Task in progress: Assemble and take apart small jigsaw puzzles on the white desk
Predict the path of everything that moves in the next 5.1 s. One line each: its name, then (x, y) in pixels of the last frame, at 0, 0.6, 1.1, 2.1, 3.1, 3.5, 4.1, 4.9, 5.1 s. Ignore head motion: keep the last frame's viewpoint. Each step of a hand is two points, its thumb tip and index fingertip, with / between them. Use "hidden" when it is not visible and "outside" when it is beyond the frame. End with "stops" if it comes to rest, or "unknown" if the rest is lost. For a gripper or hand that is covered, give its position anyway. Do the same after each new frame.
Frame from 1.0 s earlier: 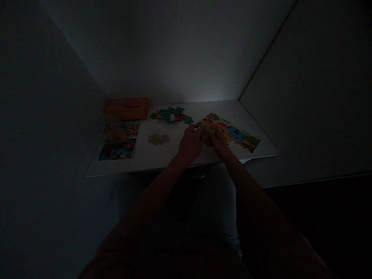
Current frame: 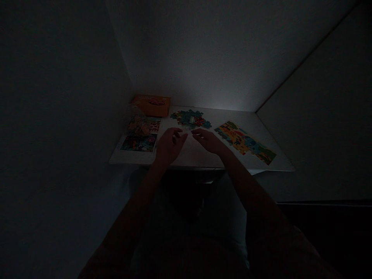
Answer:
colourful orange jigsaw puzzle section: (245, 143) (240, 138) (236, 141) (234, 141) (231, 142) (228, 147) stops
left hand: (185, 136)/(181, 134) (237, 175)/(236, 159) (247, 167)/(240, 150) (241, 165)/(242, 151) (231, 144)/(230, 133) (229, 169)/(231, 154) (230, 145)/(227, 142) (228, 160)/(227, 148) (223, 158)/(227, 145)
right hand: (193, 136)/(191, 134) (258, 157)/(263, 151) (243, 171)/(249, 158) (244, 162)/(244, 152) (244, 149)/(246, 140) (241, 171)/(240, 158) (242, 148)/(238, 142) (233, 163)/(237, 150) (233, 160)/(236, 147)

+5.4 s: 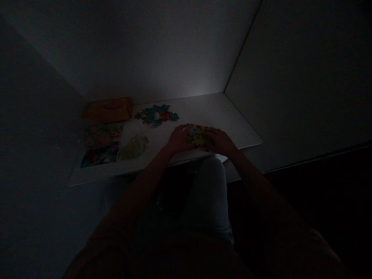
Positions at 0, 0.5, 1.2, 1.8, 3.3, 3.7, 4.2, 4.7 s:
left hand: (194, 145)/(192, 126) (194, 145)/(180, 138) (196, 143)/(191, 128) (196, 142)/(189, 131) unknown
right hand: (205, 143)/(202, 134) (198, 142)/(203, 131) (199, 144)/(204, 132) (200, 142)/(207, 131) (206, 128)/(208, 121) (211, 125)/(215, 118) (214, 123)/(210, 123) (212, 125)/(216, 117)

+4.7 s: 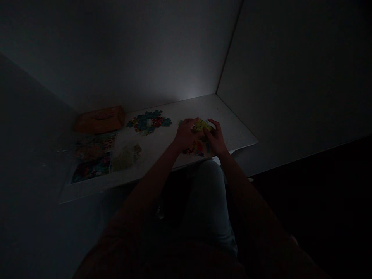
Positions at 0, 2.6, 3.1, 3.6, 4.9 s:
colourful orange jigsaw puzzle section: (197, 145) (197, 145) (189, 144) (192, 144) (187, 150)
clear plastic bag of puzzle pieces: (127, 157) (128, 151) stops
left hand: (201, 132)/(199, 120) (142, 171)/(113, 155) (129, 165)/(118, 156) (140, 171)/(123, 161) (172, 149)/(175, 146)

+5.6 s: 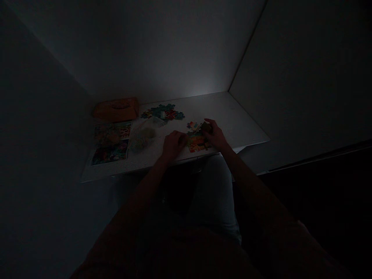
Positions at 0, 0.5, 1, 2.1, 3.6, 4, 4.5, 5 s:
colourful orange jigsaw puzzle section: (196, 141) (195, 144) (193, 143) (190, 141) (184, 143) (182, 141) (187, 147) (189, 150)
left hand: (184, 139)/(186, 136) (200, 157)/(198, 143) (197, 150)/(196, 146) (190, 145)/(183, 135) (192, 158)/(184, 138) (192, 155)/(179, 137) (193, 160)/(186, 141) (191, 159)/(187, 146)
right hand: (202, 131)/(204, 121) (210, 127)/(206, 123) (206, 127)/(205, 123) (200, 156)/(195, 150) (199, 135)/(198, 133) (186, 151)/(185, 136) (195, 157)/(192, 147) (199, 155)/(193, 149)

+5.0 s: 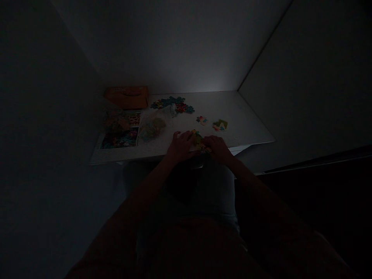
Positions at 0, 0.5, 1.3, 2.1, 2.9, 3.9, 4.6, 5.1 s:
colourful orange jigsaw puzzle section: (198, 143) (199, 140) (197, 139) (193, 140) (188, 133) hidden hidden hidden
left hand: (199, 151)/(196, 139) (197, 148)/(199, 141) (195, 137)/(195, 134) (191, 144)/(194, 138) (186, 136)/(186, 129) (158, 135)/(139, 123) (162, 136)/(145, 123) (163, 139)/(153, 126)
right hand: (206, 148)/(201, 142) (208, 132)/(210, 123) (211, 131)/(212, 125) (210, 133)/(215, 123) (188, 136)/(190, 123) (152, 119)/(143, 110) (202, 113)/(204, 109) (216, 130)/(222, 125)

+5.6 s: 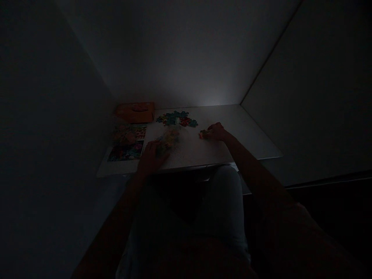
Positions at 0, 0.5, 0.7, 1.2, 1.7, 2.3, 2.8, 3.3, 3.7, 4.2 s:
clear plastic bag of puzzle pieces: (168, 141) (169, 142) (167, 141) (171, 141) (168, 143) (206, 119) (231, 113) (143, 92) (132, 108) (132, 108)
small pink and white puzzle piece: (203, 135) (192, 136) hidden hidden hidden hidden hidden hidden hidden hidden
green puzzle corner fragment: (206, 134) (196, 133) hidden hidden hidden hidden hidden hidden hidden hidden
left hand: (167, 153)/(162, 143) (168, 154)/(161, 142) (167, 153)/(158, 140) (169, 153)/(157, 140) (166, 149)/(153, 138) (168, 151)/(154, 139) (170, 152)/(157, 139) (172, 157)/(160, 142) (173, 155)/(161, 143) (174, 142)/(168, 132)
right hand: (202, 136)/(208, 131) (191, 137)/(193, 132) (175, 137)/(171, 128) (176, 144)/(175, 135) (167, 136)/(172, 138) (211, 97)/(216, 100) (237, 96)/(238, 95) (134, 66)/(139, 68) (157, 104)/(159, 100) (184, 127)/(187, 120)

